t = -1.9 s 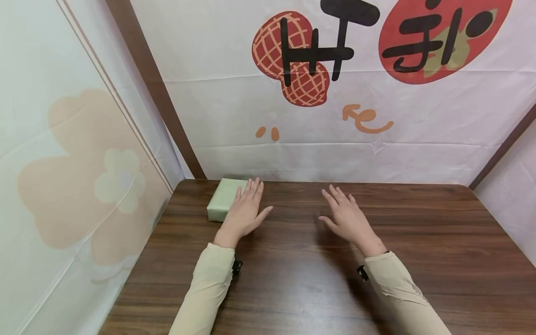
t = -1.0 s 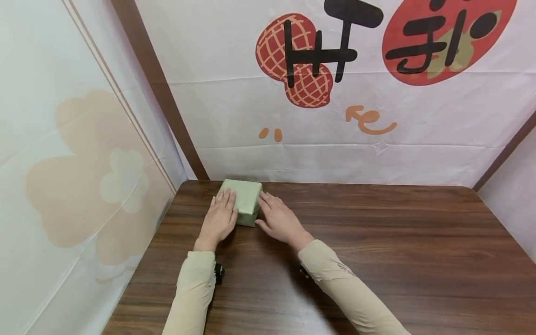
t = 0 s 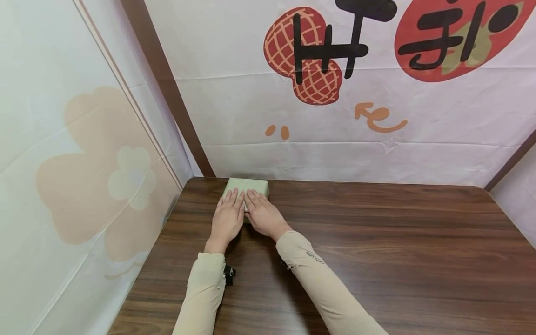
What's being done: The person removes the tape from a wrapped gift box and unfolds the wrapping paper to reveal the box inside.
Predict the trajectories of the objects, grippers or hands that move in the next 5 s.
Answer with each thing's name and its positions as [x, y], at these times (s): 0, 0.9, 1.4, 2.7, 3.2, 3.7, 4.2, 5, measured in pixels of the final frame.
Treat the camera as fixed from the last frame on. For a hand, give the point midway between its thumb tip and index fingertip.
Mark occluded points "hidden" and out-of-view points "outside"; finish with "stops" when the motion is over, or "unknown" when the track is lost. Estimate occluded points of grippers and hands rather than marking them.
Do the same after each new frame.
gift box wrapped in light green paper: [245, 200] [251, 203] [260, 205] hidden [294, 210] [301, 210] [310, 213] [320, 216]
left hand: [233, 198] [242, 207] [252, 206] unknown
right hand: [234, 204] [243, 207] [253, 208] unknown

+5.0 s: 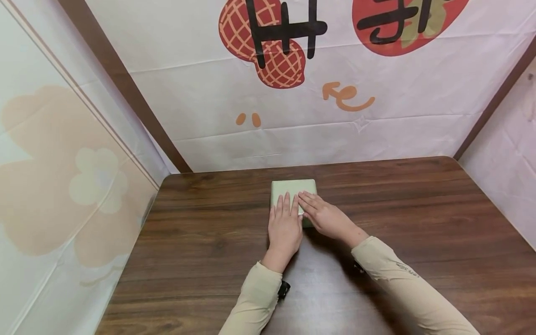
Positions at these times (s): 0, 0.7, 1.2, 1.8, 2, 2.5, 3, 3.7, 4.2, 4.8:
gift box wrapped in light green paper: [294, 202] [307, 207] [310, 208] [310, 208] [311, 204] [313, 198] [312, 192] [308, 189] [310, 197] [311, 202]
right hand: [290, 207] [304, 213] [307, 216] [307, 211] [306, 203] [307, 191] [305, 179] [302, 188] stops

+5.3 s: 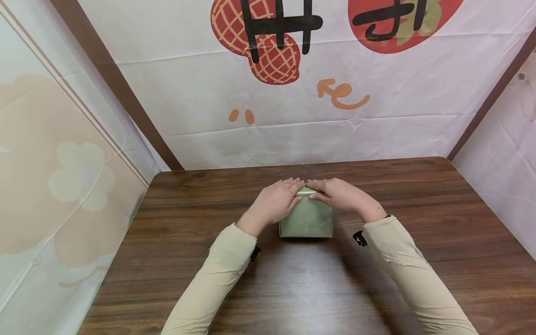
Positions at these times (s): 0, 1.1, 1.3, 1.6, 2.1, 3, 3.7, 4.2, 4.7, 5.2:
left hand: [292, 190] [288, 178] [286, 180] [282, 188] [285, 188] [283, 196] [286, 203] [289, 212] [288, 206] unknown
right hand: [296, 190] [295, 189] [292, 192] [289, 199] [285, 213] [299, 214] [298, 210] [301, 208] [303, 206] [298, 192]

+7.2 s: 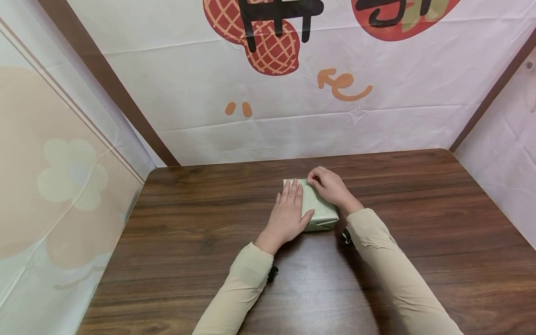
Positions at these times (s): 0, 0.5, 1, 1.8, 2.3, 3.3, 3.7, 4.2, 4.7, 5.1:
right hand: [297, 181] [298, 173] [297, 168] [301, 171] [305, 191] [308, 191] [310, 189] [314, 187] [317, 187] [319, 189]

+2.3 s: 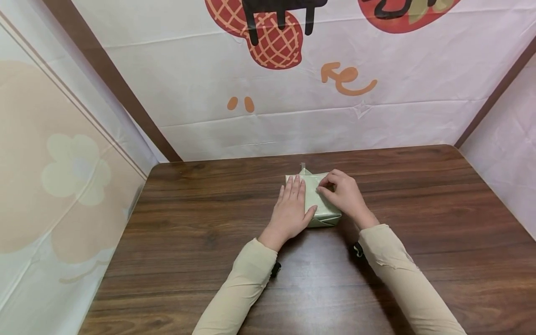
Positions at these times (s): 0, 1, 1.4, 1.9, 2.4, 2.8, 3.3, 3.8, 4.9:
right hand: [308, 187] [310, 187] [312, 185] [316, 184] [319, 184] [321, 185] [322, 184] [317, 189] [312, 197]

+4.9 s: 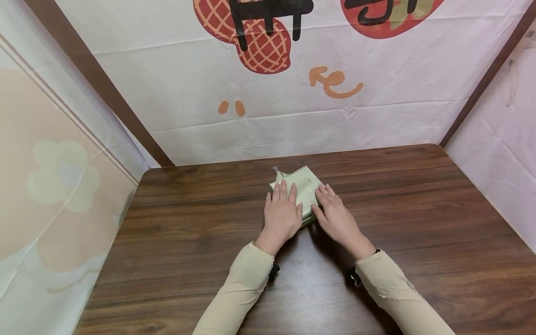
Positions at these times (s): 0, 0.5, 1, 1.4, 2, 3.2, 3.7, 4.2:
right hand: [303, 197] [304, 190] [304, 187] [303, 181] [302, 186] [305, 180] [312, 178] [316, 179]

